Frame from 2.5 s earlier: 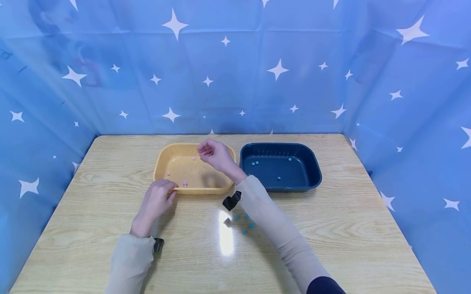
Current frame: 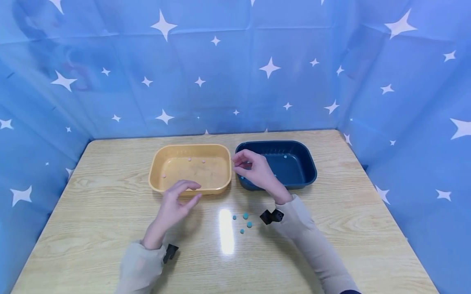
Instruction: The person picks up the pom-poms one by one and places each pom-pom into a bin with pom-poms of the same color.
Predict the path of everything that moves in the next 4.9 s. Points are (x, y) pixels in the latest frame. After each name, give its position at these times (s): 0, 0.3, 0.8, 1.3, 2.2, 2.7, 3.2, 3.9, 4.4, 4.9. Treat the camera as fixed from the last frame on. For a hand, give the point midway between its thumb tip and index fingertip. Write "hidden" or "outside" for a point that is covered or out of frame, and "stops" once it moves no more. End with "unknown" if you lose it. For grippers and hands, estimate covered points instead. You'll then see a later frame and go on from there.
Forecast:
small teal pom-pom: (234, 217) (234, 217) (234, 217) (234, 217) (234, 217) (234, 217) (236, 215) (236, 215) (239, 204) (248, 192)
left hand: (205, 193) (215, 196) (236, 207) (246, 213) (247, 215) (245, 215) (244, 215) (244, 214) (248, 203) (257, 190)
right hand: (239, 164) (248, 168) (266, 173) (279, 179) (283, 184) stops

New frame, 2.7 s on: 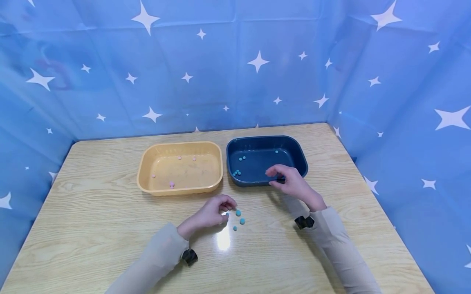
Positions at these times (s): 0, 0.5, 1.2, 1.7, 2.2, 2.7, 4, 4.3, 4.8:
small teal pom-pom: (227, 215) (228, 213) (228, 212) (231, 202) (239, 189) (249, 169) (259, 148) (266, 161) (266, 161)
left hand: (237, 212) (236, 213) (236, 211) (240, 200) (248, 187) (258, 166) (267, 145) stops

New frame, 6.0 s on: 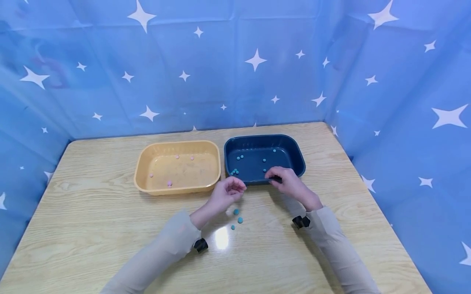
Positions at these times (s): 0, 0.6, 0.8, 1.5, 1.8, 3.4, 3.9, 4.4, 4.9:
large teal pom-pom: (236, 212) (236, 212) (236, 211) (236, 210) (236, 209) (246, 164) (251, 150) (256, 142) (258, 140)
left hand: (249, 191) (249, 201) (248, 205) (245, 208) (245, 208) (255, 161) (258, 146) (262, 138) (264, 136)

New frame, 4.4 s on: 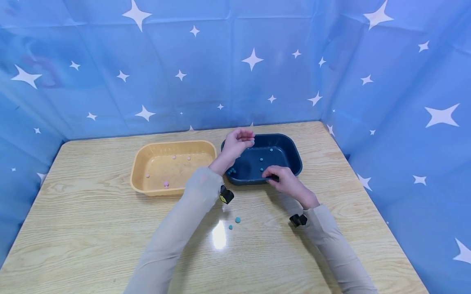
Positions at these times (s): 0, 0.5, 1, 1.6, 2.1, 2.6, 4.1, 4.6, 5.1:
large teal pom-pom: (253, 141) (255, 140) (259, 175) hidden hidden hidden hidden hidden hidden
large teal pom-pom: (238, 220) (238, 220) (238, 220) (238, 220) (238, 220) (238, 220) (238, 217) (240, 211) (245, 192)
left hand: (259, 137) (261, 135) (260, 138) (255, 160) (251, 181) (249, 200) (248, 215) (250, 209) (254, 190)

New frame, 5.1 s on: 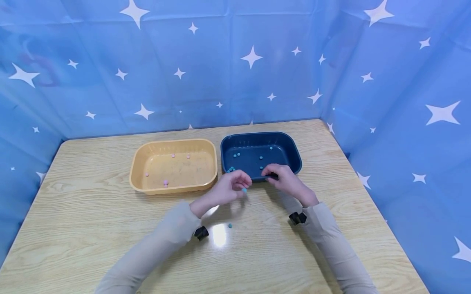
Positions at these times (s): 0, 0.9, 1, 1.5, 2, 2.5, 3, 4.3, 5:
large teal pom-pom: (244, 190) (248, 157) (249, 154) (251, 147) hidden hidden hidden hidden hidden
left hand: (254, 188) (256, 152) (257, 150) (258, 143) (260, 138) (259, 142) (253, 156) (249, 211) (244, 223)

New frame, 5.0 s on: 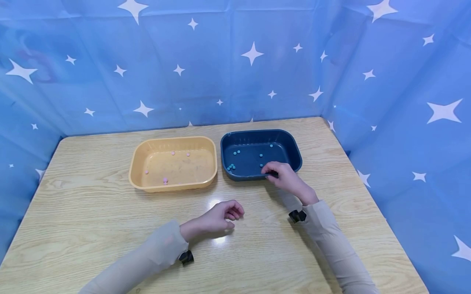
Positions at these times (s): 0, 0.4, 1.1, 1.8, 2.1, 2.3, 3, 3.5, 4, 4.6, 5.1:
small teal pom-pom: hidden hidden (229, 223) (229, 221) (234, 214) (237, 207) (245, 171) (251, 153) (256, 142) (262, 136) hidden
left hand: (244, 221) (241, 221) (239, 222) (240, 220) (242, 214) (245, 206) (255, 167) (261, 148) (263, 136) (269, 130) (267, 130)

